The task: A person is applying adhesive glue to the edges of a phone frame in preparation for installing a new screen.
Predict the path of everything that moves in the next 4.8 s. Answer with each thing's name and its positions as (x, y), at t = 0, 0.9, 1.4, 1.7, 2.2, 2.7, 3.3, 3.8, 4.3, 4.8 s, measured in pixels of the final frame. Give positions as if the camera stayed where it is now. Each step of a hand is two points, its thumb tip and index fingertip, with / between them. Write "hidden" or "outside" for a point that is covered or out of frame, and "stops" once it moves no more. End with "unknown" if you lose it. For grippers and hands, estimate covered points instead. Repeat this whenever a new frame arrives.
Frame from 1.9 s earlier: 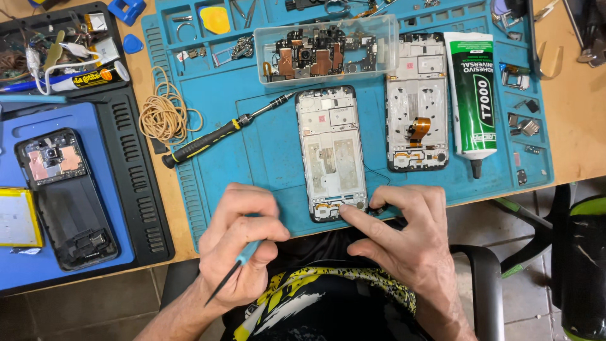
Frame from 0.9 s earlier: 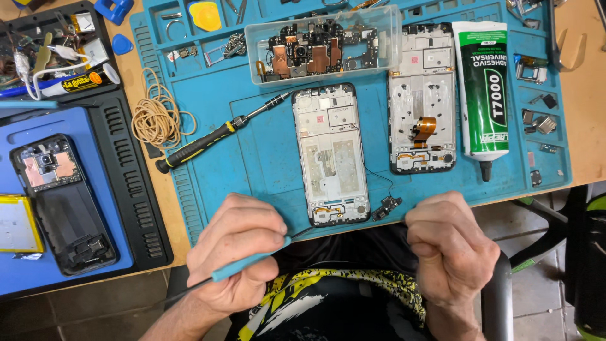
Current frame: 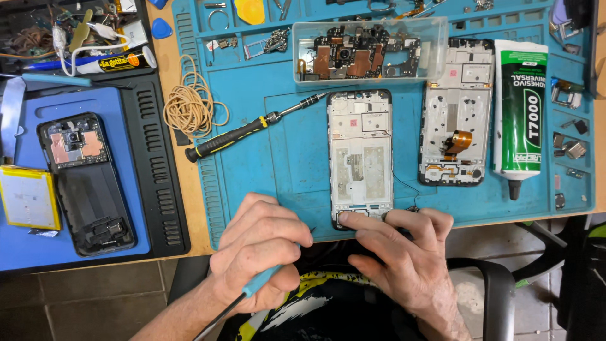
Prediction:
blue-handled metal pry tool: (260, 280) (241, 268) (248, 266) (245, 265) (243, 263) (256, 257) (254, 257) (247, 253) (253, 258) (305, 267)
left hand: (293, 279)/(296, 252) (268, 274)/(278, 248) (273, 272)/(283, 246) (268, 274)/(282, 248) (266, 271)/(279, 244) (281, 267)/(287, 243) (279, 265)/(289, 241) (273, 259)/(283, 238) (301, 264)/(293, 240) (339, 261)/(333, 254)
right hand: (355, 262)/(363, 239) (455, 221)/(457, 236) (348, 261)/(353, 240) (347, 251)/(351, 234) (440, 224)/(451, 239) (387, 242)/(398, 246) (363, 232)/(364, 224) (366, 229)/(365, 224) (384, 238)/(362, 223) (399, 244)/(360, 224)

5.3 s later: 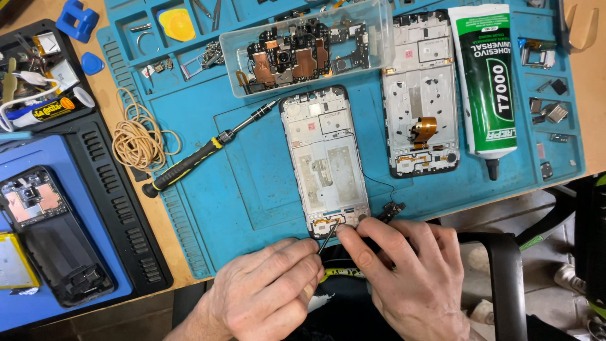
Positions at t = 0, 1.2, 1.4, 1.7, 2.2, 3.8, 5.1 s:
blue-handled metal pry tool: (289, 287) (287, 289) (284, 298) outside (194, 336) (236, 219) (236, 219)
left hand: (325, 273)/(295, 295) (323, 275)/(297, 293) (319, 283)/(303, 293) outside (258, 333)/(245, 318) unknown
right hand: (383, 246)/(341, 228) (385, 243)/(340, 229) (381, 246)/(341, 232) (347, 318)/(355, 301) (433, 335)/(431, 328) (477, 212)/(461, 242) (438, 202)/(450, 212)

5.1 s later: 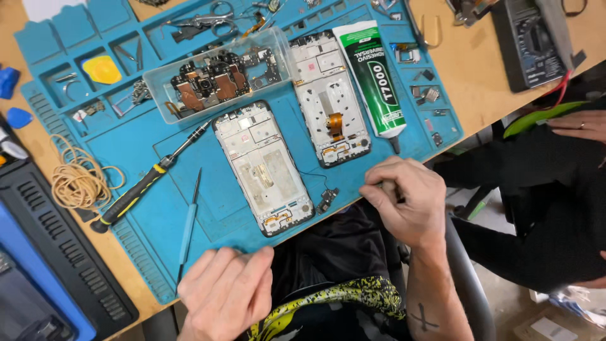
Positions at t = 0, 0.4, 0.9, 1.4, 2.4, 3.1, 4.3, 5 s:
black phone motherboard with copper shields: (208, 83) (208, 83) (208, 83) (208, 83) hidden hidden (166, 89) hidden
left hand: (271, 262)/(270, 249) (269, 251)/(266, 243) (264, 259)/(263, 248) (268, 265)/(264, 257) (218, 70)/(229, 89) (249, 75)/(228, 71) (146, 71)/(115, 72) (254, 70)/(235, 79)
right hand: (360, 182)/(371, 188) (337, 193)/(343, 181) (328, 193)/(332, 189) (343, 195)/(351, 198) (346, 198)/(355, 200) (349, 200)/(355, 198) (341, 200)/(350, 201) (344, 199)/(350, 200)

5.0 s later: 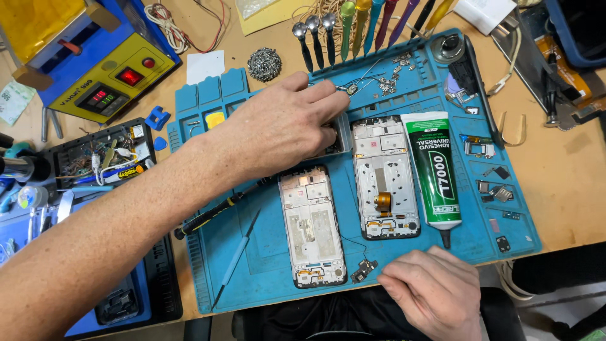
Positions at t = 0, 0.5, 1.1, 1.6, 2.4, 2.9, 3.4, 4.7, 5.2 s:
left hand: (325, 135)/(308, 139) (313, 164)/(313, 136) (316, 153)/(315, 143) (321, 150)/(314, 143) (310, 166)/(303, 158) (309, 157)/(301, 159) (305, 155)/(311, 142) (287, 225)/(286, 230) (322, 331)/(320, 325)
right hand: (379, 272)/(387, 274) (375, 270)/(385, 273) (373, 268)/(383, 272) (375, 267)/(384, 271) (374, 267)/(383, 272) (375, 266)/(385, 272) (377, 268)/(386, 272) (377, 267)/(386, 269) (335, 340)/(340, 333)

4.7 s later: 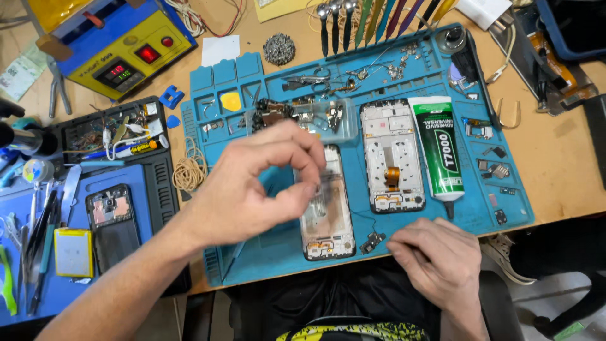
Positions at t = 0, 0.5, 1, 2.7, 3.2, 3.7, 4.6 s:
tiny metal phone component: (316, 192) hidden hidden (274, 234) (328, 238) (334, 242) hidden
left hand: (311, 185)/(311, 190) (336, 295)/(333, 290) (312, 268)/(312, 264) (255, 226)/(270, 231) (335, 234)/(327, 234) (338, 241)/(330, 238) (292, 247)/(288, 254)
right hand: (387, 237)/(393, 240) (349, 301)/(353, 296) (346, 297)/(346, 292) (381, 250)/(379, 245) (373, 243)/(377, 242) (370, 241)/(375, 242) (367, 238)/(372, 240)

